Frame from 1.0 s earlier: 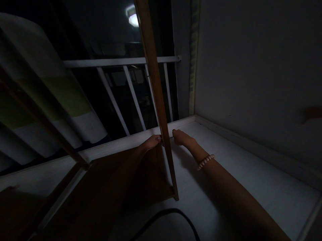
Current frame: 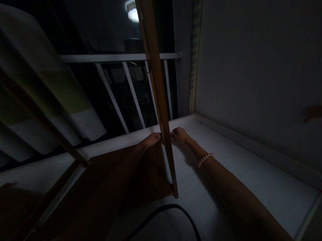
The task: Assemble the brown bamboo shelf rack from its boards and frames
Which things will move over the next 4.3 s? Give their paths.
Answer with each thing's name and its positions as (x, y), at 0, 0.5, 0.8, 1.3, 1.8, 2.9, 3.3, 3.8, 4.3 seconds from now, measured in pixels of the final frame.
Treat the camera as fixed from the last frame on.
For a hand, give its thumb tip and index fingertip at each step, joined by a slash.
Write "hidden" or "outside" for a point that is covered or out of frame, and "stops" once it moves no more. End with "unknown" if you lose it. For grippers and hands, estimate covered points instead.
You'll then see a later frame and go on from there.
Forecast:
long dark screw: (171, 135) (171, 135) (170, 137) (168, 136) (169, 138) (167, 139) (167, 139) (173, 130) (179, 122)
left hand: (165, 135)/(165, 138) (165, 136)/(165, 139) (164, 136)/(164, 139) (165, 136)/(164, 139) (165, 132)/(165, 133) (159, 128)/(159, 131) (158, 127)/(158, 129) (160, 128)/(159, 130) (156, 124)/(155, 126)

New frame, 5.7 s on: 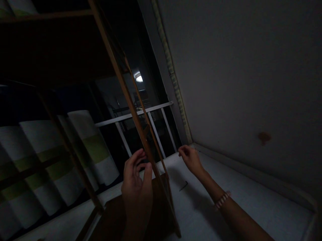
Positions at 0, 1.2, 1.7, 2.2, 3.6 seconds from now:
long dark screw: (179, 153) hidden (154, 144) hidden (145, 145)
left hand: (151, 164)/(142, 152) (130, 197)/(135, 171) (125, 191)/(135, 178) (121, 190)/(131, 179) (121, 193)/(134, 183)
right hand: (179, 150)/(177, 152) (152, 142)/(156, 138) (152, 139)/(159, 139) (151, 139)/(156, 139) (143, 146)/(151, 145)

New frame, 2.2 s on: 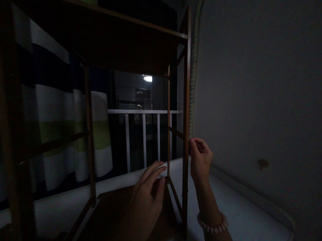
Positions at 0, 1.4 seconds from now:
right hand: (192, 139)/(192, 141) (186, 144)/(188, 144)

